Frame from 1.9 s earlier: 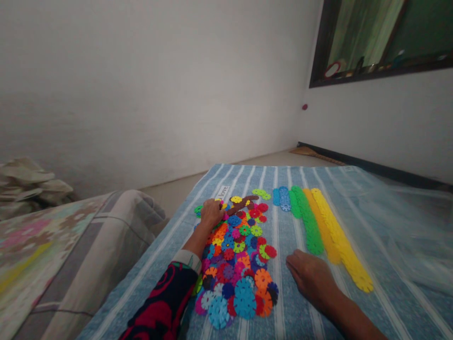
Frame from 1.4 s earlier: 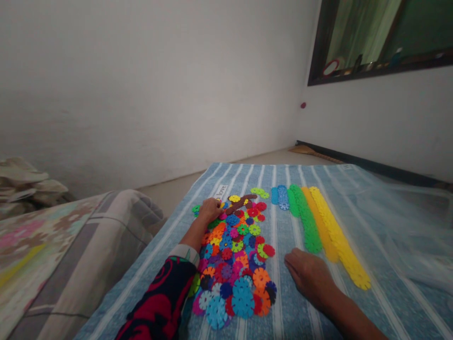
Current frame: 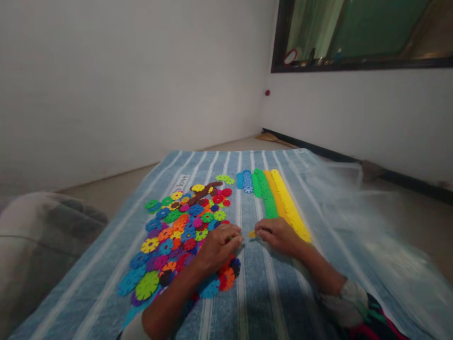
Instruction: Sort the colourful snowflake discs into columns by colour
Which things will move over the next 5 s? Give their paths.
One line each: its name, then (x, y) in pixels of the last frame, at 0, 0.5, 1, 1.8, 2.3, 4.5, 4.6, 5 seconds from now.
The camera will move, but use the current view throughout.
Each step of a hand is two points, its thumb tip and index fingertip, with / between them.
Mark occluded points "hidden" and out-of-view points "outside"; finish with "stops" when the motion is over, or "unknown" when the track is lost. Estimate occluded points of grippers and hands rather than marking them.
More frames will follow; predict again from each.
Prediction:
orange-yellow snowflake disc: (253, 234) (288, 224) (283, 224) (289, 231) stops
left hand: (243, 238)/(243, 247) (240, 239)/(241, 246) (236, 239)/(237, 244) (179, 211)/(173, 211) unknown
right hand: (260, 233)/(255, 238) (291, 221)/(287, 225) (286, 229)/(284, 235) (260, 248)/(260, 249) (258, 247)/(259, 248) (299, 243)/(310, 241) (299, 243)/(310, 242) (299, 243)/(310, 248)

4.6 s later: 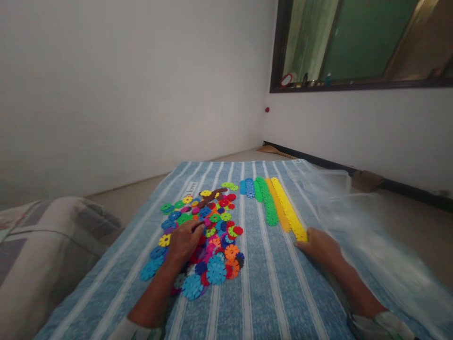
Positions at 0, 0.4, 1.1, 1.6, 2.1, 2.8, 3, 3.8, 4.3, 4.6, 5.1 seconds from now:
yellow snowflake disc: hidden hidden hidden hidden (204, 195) (248, 230) (266, 243) (306, 238) stops
left hand: (203, 226)/(205, 226) (200, 229)/(203, 233) (198, 210)/(200, 211) (203, 196)/(206, 194) (201, 197)/(203, 199) (243, 230)/(241, 237) (260, 243)/(260, 248) (277, 253)/(279, 261) (277, 255)/(278, 260) stops
right hand: (296, 241)/(307, 240) (297, 241)/(307, 247) (288, 241)/(289, 238) (273, 255)/(276, 262) (273, 254)/(275, 262) (277, 243)/(271, 237) (277, 246)/(271, 242) (312, 236)/(311, 241) (309, 233)/(307, 238) (305, 232)/(303, 235) (309, 245)/(311, 239)

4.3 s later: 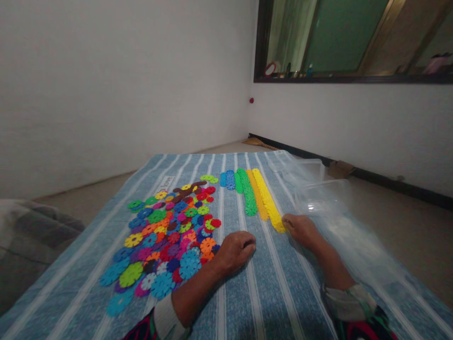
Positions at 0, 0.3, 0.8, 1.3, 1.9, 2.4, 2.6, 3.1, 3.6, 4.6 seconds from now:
yellow snowflake disc: (186, 187) (186, 187) (186, 187) (186, 187) (186, 187) (183, 194) (182, 198) (179, 206) (217, 219) (282, 219)
left hand: (253, 247)/(255, 251) (252, 248)/(255, 252) (252, 249)/(254, 252) (252, 251)/(254, 254) (213, 206)/(214, 211) (190, 195)/(195, 193) (186, 200)/(191, 198) (182, 202)/(184, 203) (220, 219)/(219, 214) unknown
right hand: (286, 223)/(284, 227) (282, 221)/(280, 225) (285, 233)/(288, 228) (285, 231)/(288, 234) (270, 238)/(274, 243) (264, 248)/(267, 251) (264, 247)/(267, 251) (263, 245)/(267, 249) (258, 242)/(260, 248) (289, 216)/(285, 222)

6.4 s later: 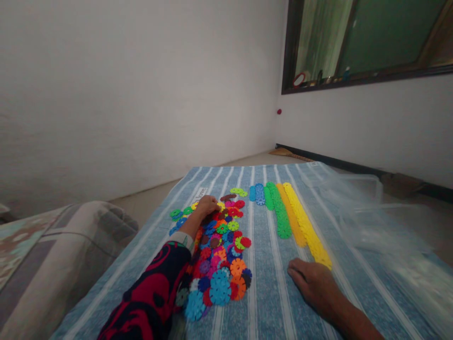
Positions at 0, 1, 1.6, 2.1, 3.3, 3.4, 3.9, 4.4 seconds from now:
yellow snowflake disc: (220, 205) (266, 258) (304, 248) (328, 260) (328, 271) stops
left hand: (219, 209)/(217, 208) (259, 260)/(260, 260) (236, 241)/(236, 249) (223, 235)/(221, 241) (206, 232)/(209, 233) (201, 229)/(206, 230) (195, 209)/(196, 208) (192, 211)/(194, 207)
right hand: (290, 269)/(290, 278) (285, 272)/(280, 262) (311, 251)/(307, 259) (335, 257)/(335, 268) (288, 281)/(290, 291) (289, 280)/(289, 290) stops

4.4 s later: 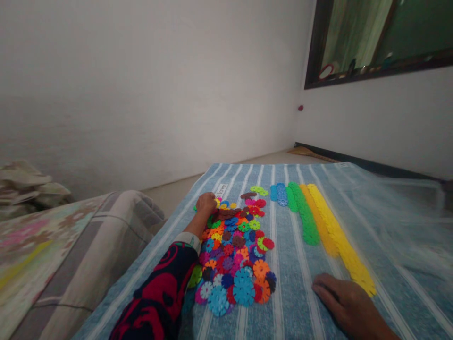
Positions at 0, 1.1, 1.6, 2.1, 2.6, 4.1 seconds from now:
yellow snowflake disc: (217, 202) (309, 280) (316, 289) (371, 274) (369, 278) (370, 290)
left hand: (213, 204)/(215, 200) (303, 270)/(299, 264) (321, 288)/(315, 274) (317, 289)/(312, 282) (319, 296)/(314, 288) (248, 219)/(248, 217)
right hand: (315, 286)/(313, 295) (311, 290)/(304, 272) (309, 289)/(304, 281) (385, 274)/(388, 288) (391, 281)/(378, 281) (318, 291)/(316, 300)

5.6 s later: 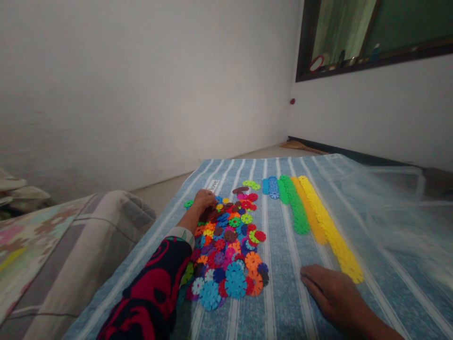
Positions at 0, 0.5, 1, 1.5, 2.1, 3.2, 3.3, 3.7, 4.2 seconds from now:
blue snowflake disc: hidden hidden (220, 194) (271, 192) (272, 193) (273, 198) stops
left hand: (217, 203)/(215, 200) (212, 201)/(210, 201) (221, 195)/(218, 192) (268, 192)/(270, 190) (269, 191)/(272, 189) (215, 221)/(222, 218) (213, 225)/(220, 221) (211, 233)/(217, 233) (199, 226)/(204, 230)

